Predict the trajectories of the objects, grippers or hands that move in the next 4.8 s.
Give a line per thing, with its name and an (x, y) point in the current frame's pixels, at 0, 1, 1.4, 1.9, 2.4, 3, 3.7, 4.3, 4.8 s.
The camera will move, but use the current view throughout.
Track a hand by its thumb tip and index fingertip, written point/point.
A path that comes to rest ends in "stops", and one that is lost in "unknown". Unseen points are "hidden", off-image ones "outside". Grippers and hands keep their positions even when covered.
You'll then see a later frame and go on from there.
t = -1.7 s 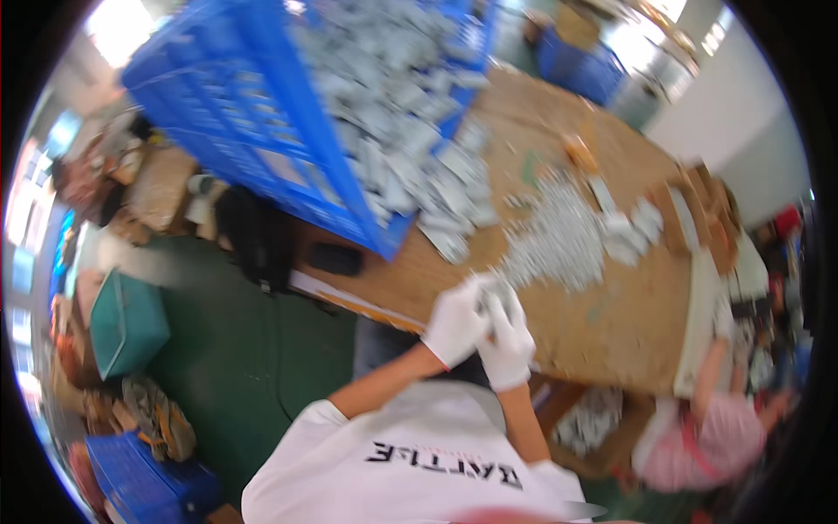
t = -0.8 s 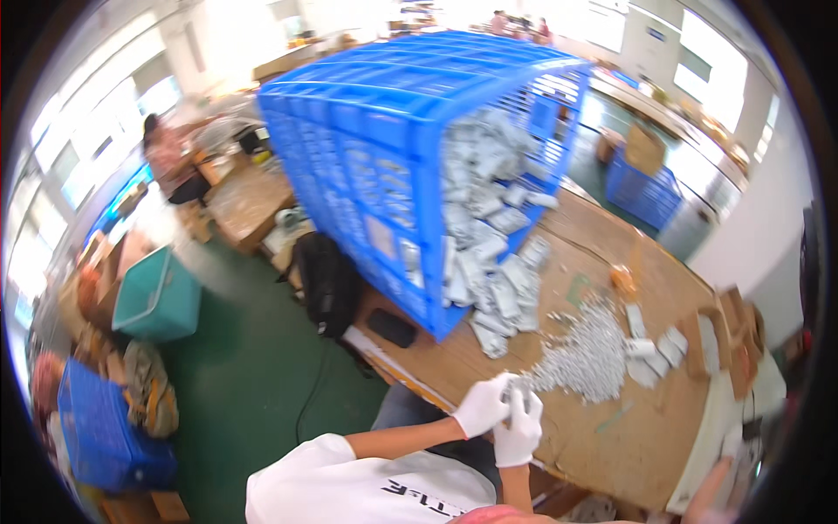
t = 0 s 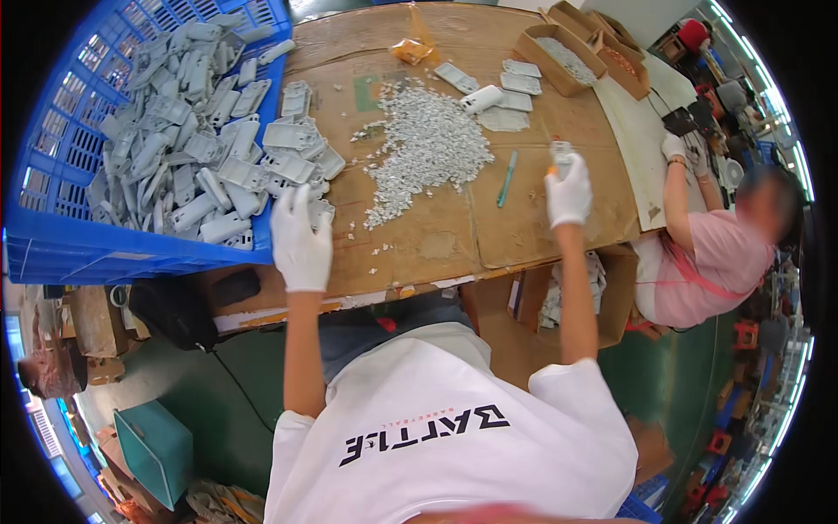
small orange-handled tool: (553, 172) (473, 203) (467, 199) (459, 192) (359, 234) (397, 245) (391, 261) (390, 291) (423, 296)
light gray plastic shell: (562, 156) (621, 167) stops
light gray plastic shell: (314, 214) (308, 210) (289, 229) (306, 223) (353, 231) (398, 258) (387, 271) (381, 261) (410, 252)
left hand: (322, 217)/(305, 188) (315, 245)/(315, 230) (306, 244)/(293, 247) (316, 233)/(292, 201) (359, 242)/(353, 211) (389, 254)/(390, 237) (380, 264)/(377, 257) (379, 248)/(375, 247) (412, 253)/(406, 231)
right hand: (553, 171)/(570, 158) (475, 201)/(473, 200) (463, 205)/(462, 202) (460, 193)/(453, 178) (366, 235)/(362, 227) (394, 244)/(393, 225) (389, 258)/(388, 250) (393, 286)/(393, 251) (414, 280)/(419, 245)

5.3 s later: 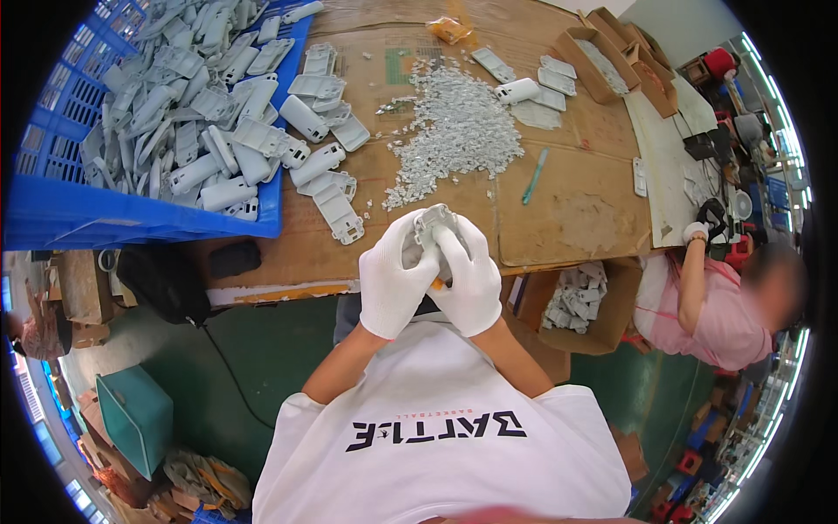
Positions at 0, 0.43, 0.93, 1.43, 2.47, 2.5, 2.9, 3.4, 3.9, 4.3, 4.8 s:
small orange-handled tool: (437, 283) hidden hidden hidden hidden hidden hidden hidden (375, 213) (386, 206) (423, 225)
light gray plastic shell: (433, 233) (438, 234) (423, 231) (408, 232) (641, 174) (643, 175) (649, 183) stops
light gray plastic shell: (339, 216) (339, 216) (339, 216) (339, 216) (339, 216) (339, 216) (340, 214) (339, 215) (355, 210) (370, 220) (409, 230)
left hand: (431, 244)/(425, 214) (434, 250)/(427, 215) (423, 245)/(418, 211) (413, 245)/(401, 215) (320, 231)/(345, 202) (319, 230)/(345, 201) (331, 210)/(331, 199) (327, 198)/(320, 201) (358, 213)/(345, 186) (379, 216)/(372, 189) (405, 223)/(406, 208)
right hand: (420, 262)/(437, 226) (426, 265)/(429, 231) (418, 264)/(418, 227) (406, 259)/(406, 226) (637, 182)/(646, 180) (640, 182)/(648, 181) (502, 203)/(492, 190) (492, 210)/(490, 204) (376, 213)/(371, 201) (388, 205)/(383, 196) (426, 220)/(418, 204)

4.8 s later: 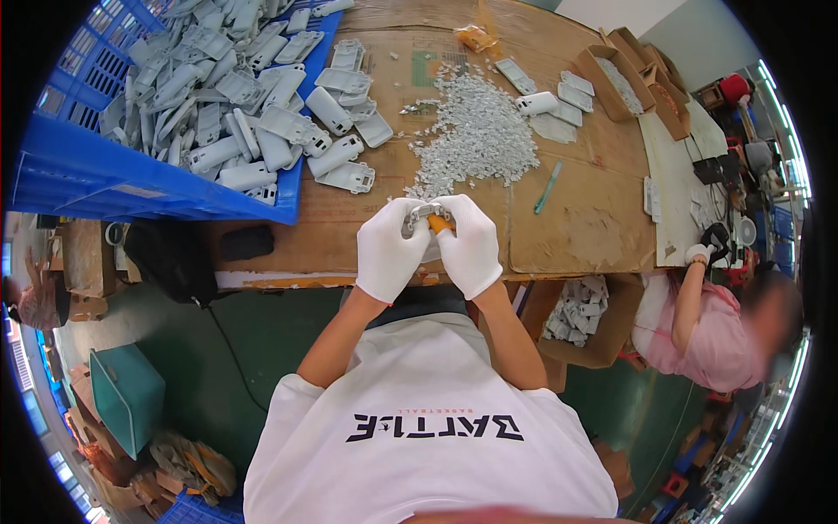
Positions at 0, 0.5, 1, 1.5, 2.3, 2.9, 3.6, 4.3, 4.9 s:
small orange-handled tool: (439, 224) (438, 264) (447, 272) (534, 229) (615, 187) (533, 183) (383, 191) (406, 197) (422, 214)
light gray plastic shell: (428, 227) (437, 231) (445, 230) (436, 226) (645, 192) (656, 202) stops
light gray plastic shell: (346, 177) (346, 177) (346, 177) (346, 177) (344, 178) (359, 193) (375, 201) (399, 206) (414, 213)
left hand: (421, 221)/(423, 206) (421, 216)/(422, 211) (432, 240)/(436, 199) (430, 240)/(431, 200) (346, 181)/(348, 165) (356, 177)/(359, 159) (382, 199)/(364, 167) (396, 207)/(391, 178) (408, 207)/(408, 193)
right hand: (442, 220)/(435, 203) (433, 256)/(455, 213) (445, 260)/(440, 223) (430, 258)/(425, 218) (613, 192)/(619, 181) (503, 200)/(503, 195) (382, 190)/(380, 182) (404, 192)/(402, 179) (424, 211)/(420, 197)

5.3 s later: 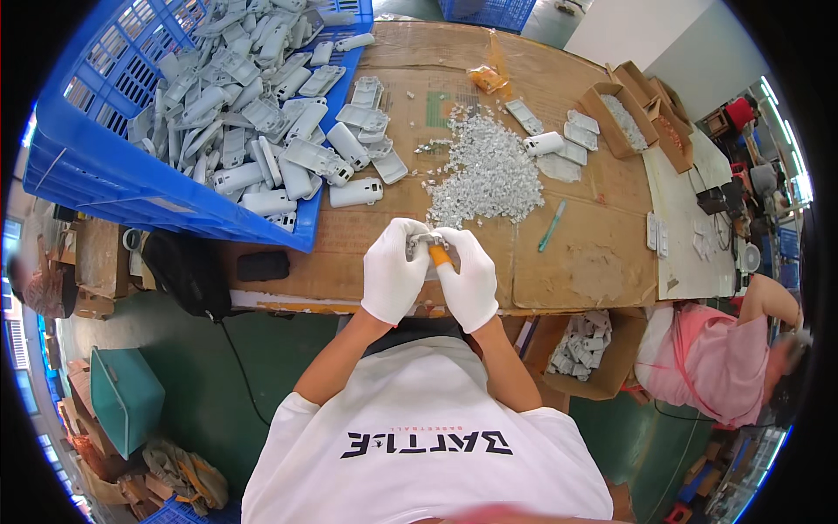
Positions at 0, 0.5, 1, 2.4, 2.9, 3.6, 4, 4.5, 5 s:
small orange-handled tool: (439, 255) (437, 268) (439, 270) (487, 275) (497, 259) (509, 240) (479, 255) (450, 240) (461, 251)
light gray plastic shell: (427, 253) (423, 258) (421, 261) (518, 241) (664, 231) (664, 234) (664, 234) hidden hidden
light gray plastic shell: (356, 193) (356, 193) (356, 193) (356, 193) (362, 198) (380, 222) (437, 249) (444, 250) (452, 258)
left hand: (422, 241)/(420, 233) (419, 245)/(417, 233) (420, 256)/(421, 236) (455, 259)/(455, 208) (362, 217)/(357, 189) (365, 227)/(364, 185) (427, 243)/(428, 212) (437, 245)/(440, 216) (441, 255)/(448, 225)
right hand: (438, 255)/(437, 232) (438, 267)/(439, 235) (441, 272)/(437, 240) (495, 273)/(505, 263) (659, 233)/(667, 235) (512, 237)/(509, 233) (483, 256)/(483, 237) (450, 235)/(456, 227) (463, 249)/(464, 232)

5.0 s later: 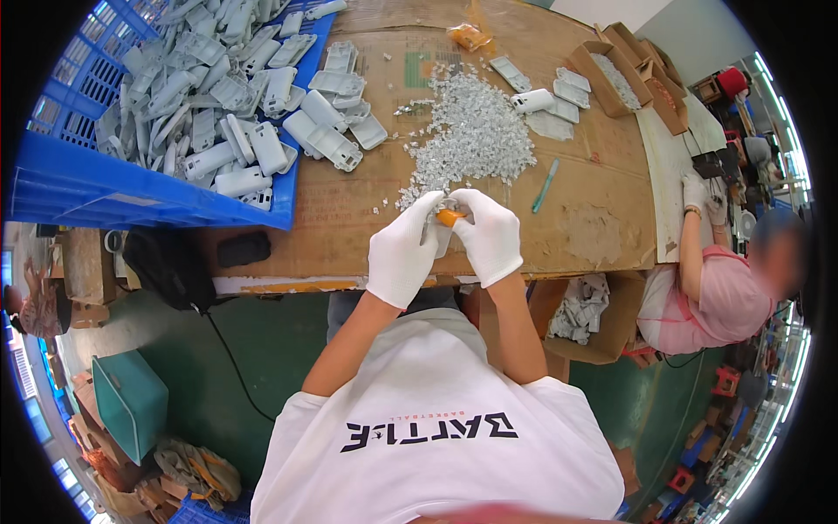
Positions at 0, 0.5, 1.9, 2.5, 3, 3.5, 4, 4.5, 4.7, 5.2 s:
small orange-handled tool: (449, 217) (449, 216) (459, 254) (612, 189) (506, 196) (504, 193) (449, 218) (456, 219) (448, 218) (451, 228)
light gray plastic shell: (440, 225) (438, 221) (453, 226) (624, 179) (650, 194) stops
light gray plastic shell: (337, 148) (337, 148) (337, 148) (337, 148) (344, 137) (454, 205) (451, 229) (451, 223) (446, 222) (447, 233)
left hand: (428, 222)/(434, 190) (430, 221)/(430, 191) (446, 219)/(448, 211) (364, 164)/(373, 138) (326, 146)/(336, 132) (433, 214)/(424, 177) (442, 224)/(434, 191) (441, 227)/(440, 202) (435, 225)/(438, 202) (434, 227)/(436, 213)
right hand: (451, 215)/(452, 196) (447, 218)/(444, 199) (458, 245)/(458, 220) (614, 189)/(618, 182) (506, 196)/(508, 186) (508, 191)/(512, 189) (449, 216)/(448, 200) (449, 213)/(441, 197) (445, 218)/(439, 196) (451, 227)/(444, 202)

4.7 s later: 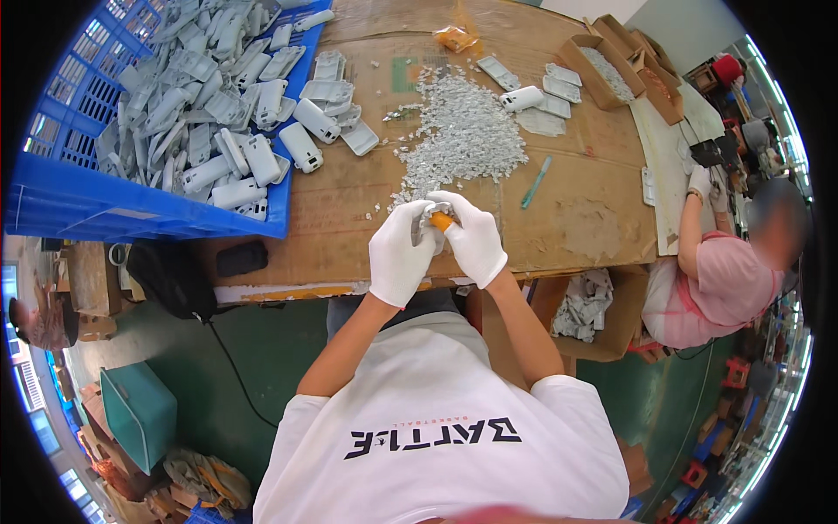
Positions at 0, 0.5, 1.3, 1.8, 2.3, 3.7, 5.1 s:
small orange-handled tool: (441, 221) (445, 231) (450, 256) (438, 268) (441, 269) (455, 270) (519, 181)
light gray plastic shell: (431, 224) (433, 235) (442, 230) (439, 229) (444, 229) (461, 232) (650, 189)
light gray plastic shell: (301, 147) (301, 147) (301, 147) (301, 147) (301, 147) (301, 147) (319, 150)
left hand: (428, 228)/(429, 206) (426, 231)/(429, 216) (438, 234)/(442, 204) (431, 238)/(427, 206) (435, 242)/(431, 209) (451, 243)/(446, 208) (315, 162)/(311, 142)
right hand: (438, 221)/(432, 200) (445, 230)/(437, 205) (445, 252)/(446, 221) (436, 261)/(438, 229) (435, 259)/(438, 227) (442, 261)/(460, 224) (523, 180)/(522, 179)

